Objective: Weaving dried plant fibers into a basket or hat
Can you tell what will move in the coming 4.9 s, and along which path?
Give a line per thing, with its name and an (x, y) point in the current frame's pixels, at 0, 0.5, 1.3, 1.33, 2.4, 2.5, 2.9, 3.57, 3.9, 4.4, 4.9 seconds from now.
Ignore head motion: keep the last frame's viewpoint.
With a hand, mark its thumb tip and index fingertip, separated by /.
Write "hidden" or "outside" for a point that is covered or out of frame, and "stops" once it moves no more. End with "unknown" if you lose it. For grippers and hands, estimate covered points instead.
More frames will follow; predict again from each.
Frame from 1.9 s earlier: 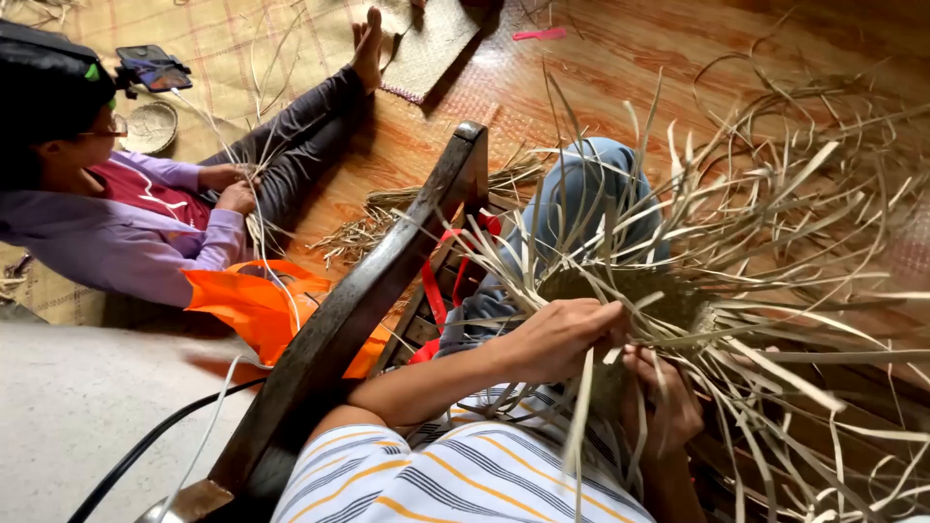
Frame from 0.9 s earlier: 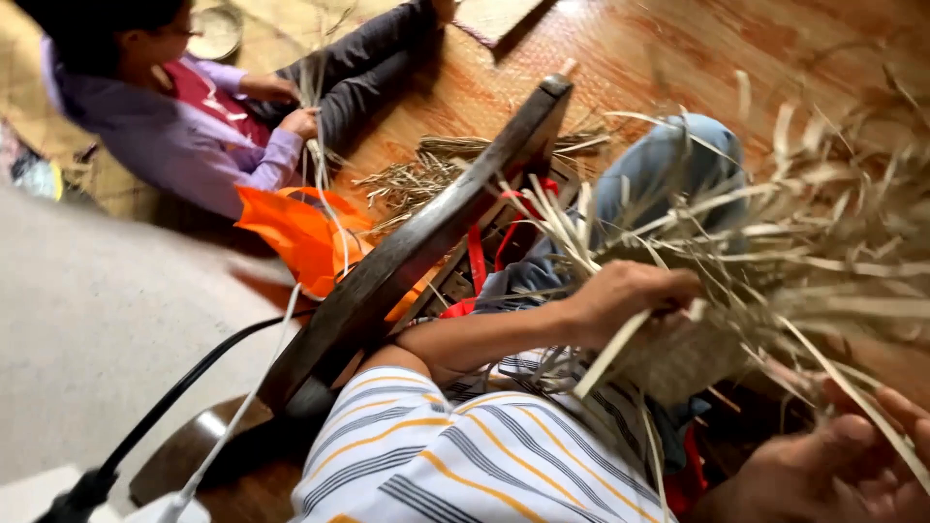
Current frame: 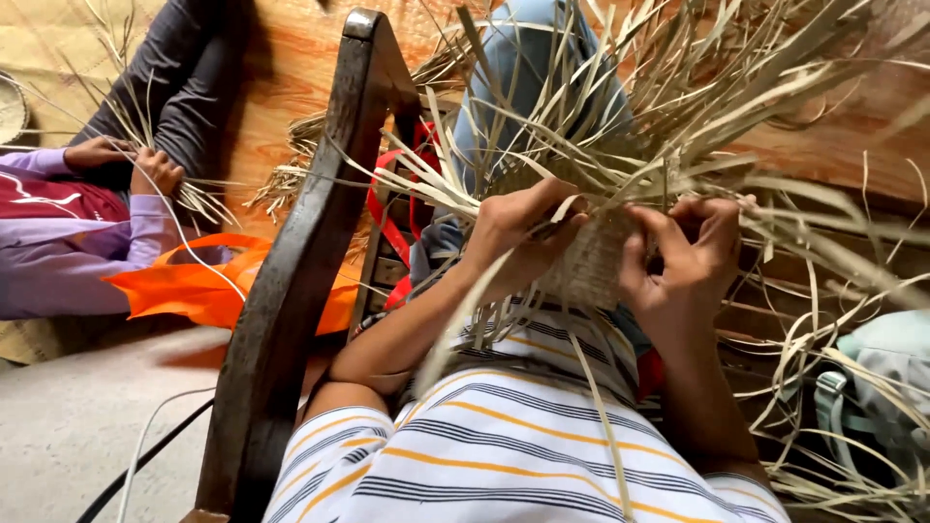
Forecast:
partly woven straw basket with loose fiber ends: (599, 211) (604, 210) (600, 211) (603, 210) (592, 218) (594, 214) (614, 209) (593, 209) (577, 204) (583, 210) (609, 195)
left hand: (581, 215)/(584, 206) (584, 218)/(585, 215) (595, 228)/(591, 228) (596, 227)/(593, 227) (596, 240)/(586, 248) (596, 243)/(587, 244) (608, 240)/(608, 243) (598, 248)/(591, 254) (560, 261)/(581, 246) (584, 241)/(595, 237) (605, 231)/(596, 236)
right hand: (640, 226)/(633, 210) (592, 254)/(614, 233) (812, 421)/(817, 408) (746, 441)/(735, 406) (609, 269)/(597, 246) (614, 264)/(595, 242) (612, 251)/(608, 241) (625, 226)/(629, 214) (620, 233)/(609, 221) (632, 206)/(625, 197) (621, 239)/(622, 239)

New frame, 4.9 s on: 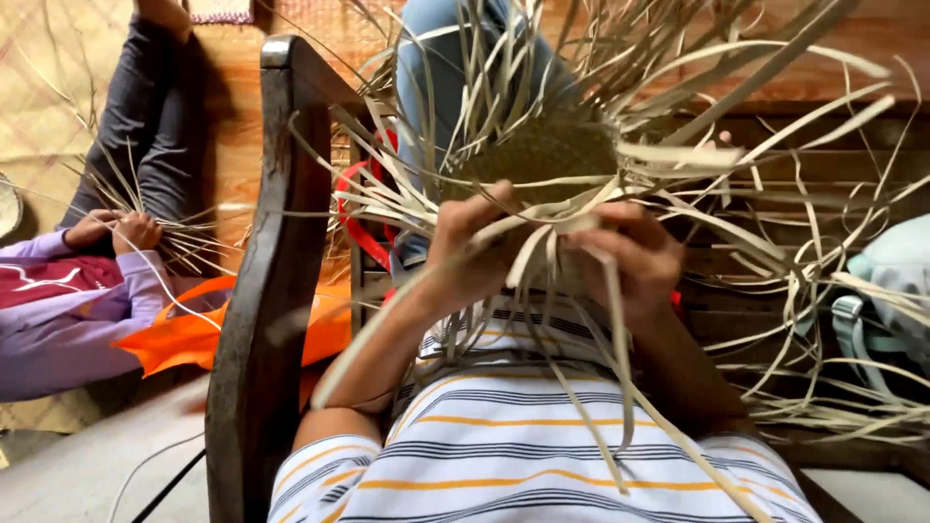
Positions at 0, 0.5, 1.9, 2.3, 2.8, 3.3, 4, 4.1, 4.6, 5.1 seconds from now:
partly woven straw basket with loose fiber ends: (538, 189) (536, 197) (528, 187) (520, 196) (509, 196) (511, 208) (512, 198) (519, 193) (515, 218) (520, 196)
left hand: (540, 227)/(532, 234) (530, 223)/(506, 223) (538, 230)/(534, 214) (528, 230)/(523, 209) (521, 229)/(514, 205) (355, 204)/(330, 169) (506, 239)/(500, 231) (494, 231)/(495, 221) (500, 217)/(509, 214) (512, 215)/(513, 220)
right hand: (560, 230)/(562, 230) (542, 255)/(547, 268) (548, 243)/(561, 244) (544, 266)/(550, 255) (505, 285)/(507, 271) (494, 293)/(475, 279) (490, 320)/(476, 305) (483, 359)/(419, 335) (516, 404)/(495, 395) (535, 221)/(521, 185)

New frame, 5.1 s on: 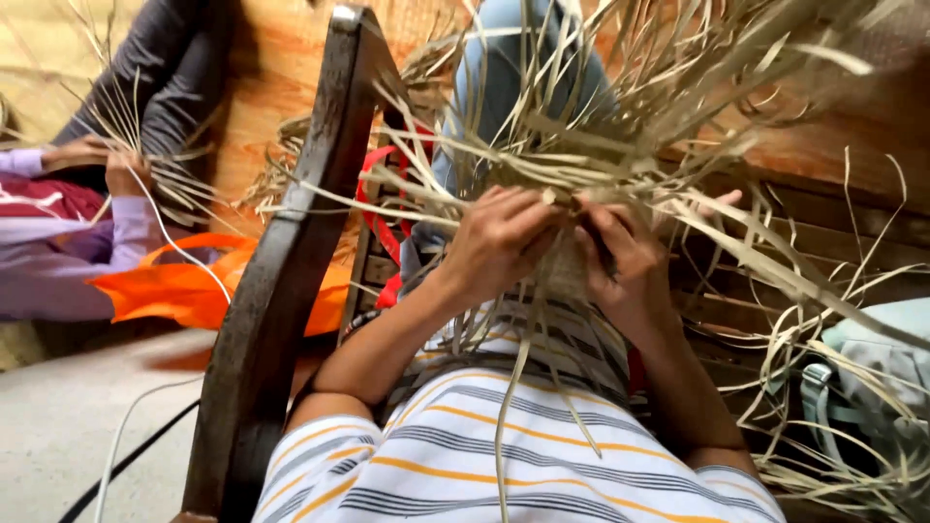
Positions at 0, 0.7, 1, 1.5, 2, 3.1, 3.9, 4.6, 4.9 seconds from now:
partly woven straw basket with loose fiber ends: (574, 196) (571, 198) (582, 193) (577, 202) (586, 189) (577, 205) (591, 212) (580, 205) (578, 203)
left hand: (563, 213)/(563, 217) (563, 219)/(567, 204) (577, 225)/(579, 211) (571, 231)/(566, 220) (577, 216)/(572, 220) (588, 227)/(593, 219) (580, 230)/(585, 214) (590, 241)/(601, 222) (581, 241)/(595, 230)
right hand: (579, 224)/(576, 187) (578, 226)/(573, 222) (593, 216)/(581, 210) (581, 217)/(588, 190) (580, 236)/(592, 233) (591, 229)/(605, 225) (569, 262)/(570, 263) (599, 249)/(617, 217) (578, 252)/(600, 226)

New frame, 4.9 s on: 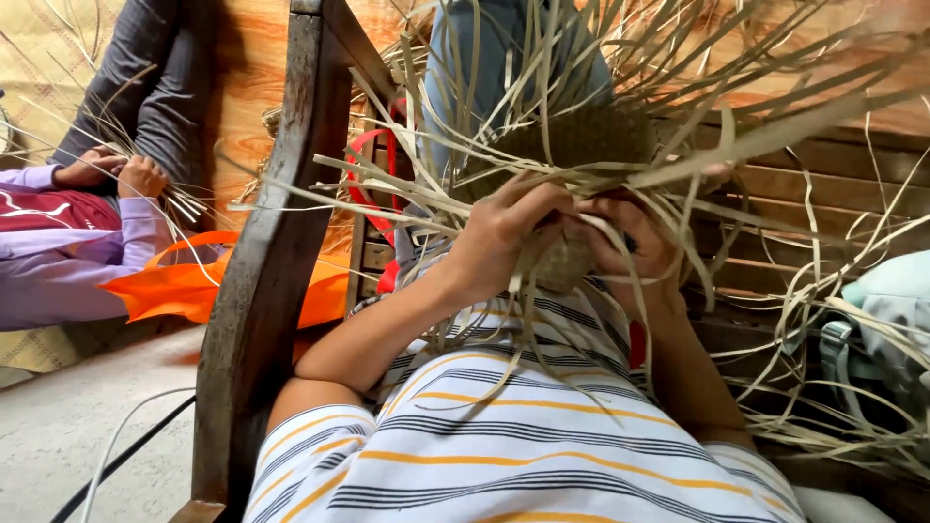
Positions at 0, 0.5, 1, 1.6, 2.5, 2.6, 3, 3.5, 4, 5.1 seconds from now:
partly woven straw basket with loose fiber ends: (564, 177) (561, 182) (559, 179) (565, 176) (564, 181) (561, 179) (564, 177) (551, 178) (542, 182) (567, 182)
left hand: (568, 217)/(580, 205) (563, 211)/(581, 201) (565, 214)/(590, 203) (569, 209)/(566, 218) (565, 210)/(558, 212) (566, 216)/(562, 218) (568, 202)/(572, 208) (560, 211)/(579, 188) (547, 210)/(558, 197) (514, 220)/(513, 205)
right hand: (569, 228)/(590, 200) (584, 220)/(577, 202) (558, 235)/(571, 229) (571, 219)/(591, 201) (571, 238)/(572, 222) (589, 224)/(587, 216) (580, 211)/(605, 205) (557, 219)/(567, 206) (538, 233)/(553, 220) (530, 247)/(554, 229)

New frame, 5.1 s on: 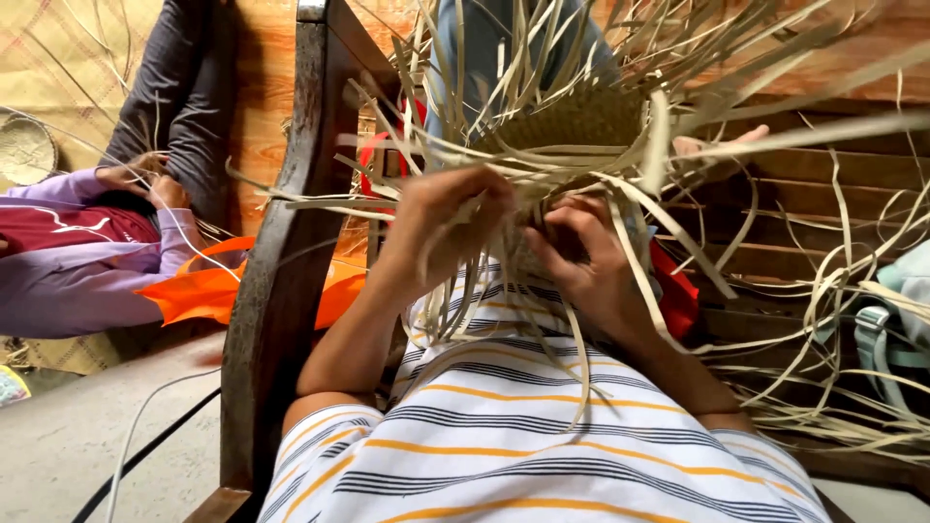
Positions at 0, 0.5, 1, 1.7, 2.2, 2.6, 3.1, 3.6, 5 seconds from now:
partly woven straw basket with loose fiber ends: (559, 163) (571, 160) (562, 171) (562, 161) (576, 161) (551, 165) (542, 170) (546, 177) (562, 163)
left hand: (506, 202)/(504, 187) (538, 207)/(546, 194) (545, 200)/(544, 203) (573, 207)/(572, 199) (564, 196)/(570, 203) (534, 204)/(535, 210) (545, 203)/(544, 204) (542, 206)/(542, 212) (550, 197)/(551, 194)
right hand: (529, 231)/(551, 212) (527, 230)/(554, 208) (565, 213)/(584, 200) (586, 172)/(591, 173) (589, 203)/(609, 187) (551, 244)/(549, 242) (557, 207)/(564, 189) (560, 207)/(559, 200) (580, 205)/(577, 202)

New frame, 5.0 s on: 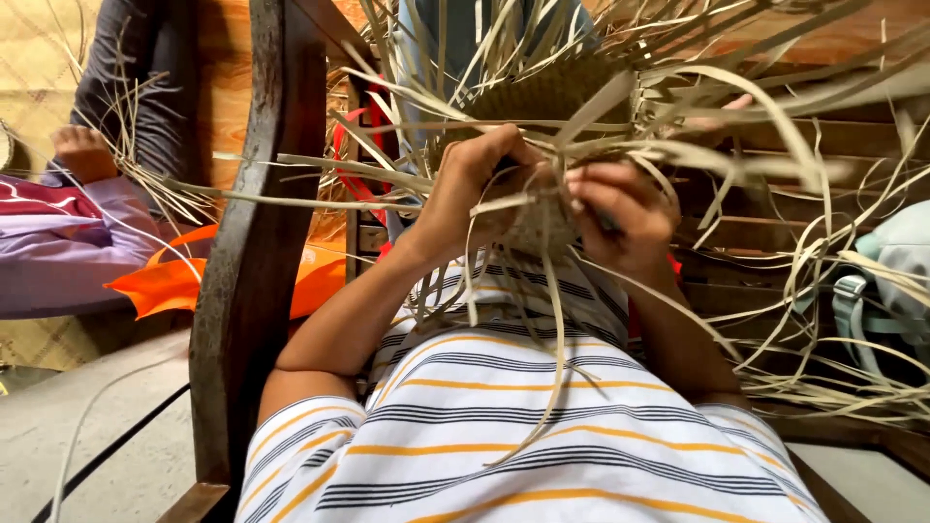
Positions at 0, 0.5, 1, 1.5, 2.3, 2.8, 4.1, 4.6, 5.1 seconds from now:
partly woven straw basket with loose fiber ends: (549, 142) (561, 144) (560, 138) (541, 144) (505, 159) (501, 162) (524, 144) stops
left hand: (537, 179)/(538, 175) (548, 181)/(543, 155) (552, 191)/(567, 173) (533, 184)/(535, 169) (498, 213)/(495, 173) (527, 197)/(529, 198) (530, 181)/(524, 182) (521, 178)/(513, 171) (543, 183)/(541, 187)
right hand: (568, 187)/(566, 183) (555, 206)/(559, 192) (584, 173)/(592, 169) (555, 177)/(567, 158) (509, 220)/(518, 227) (542, 194)/(548, 182) (536, 210)/(529, 209) (537, 205)/(531, 198) (560, 162)/(573, 163)

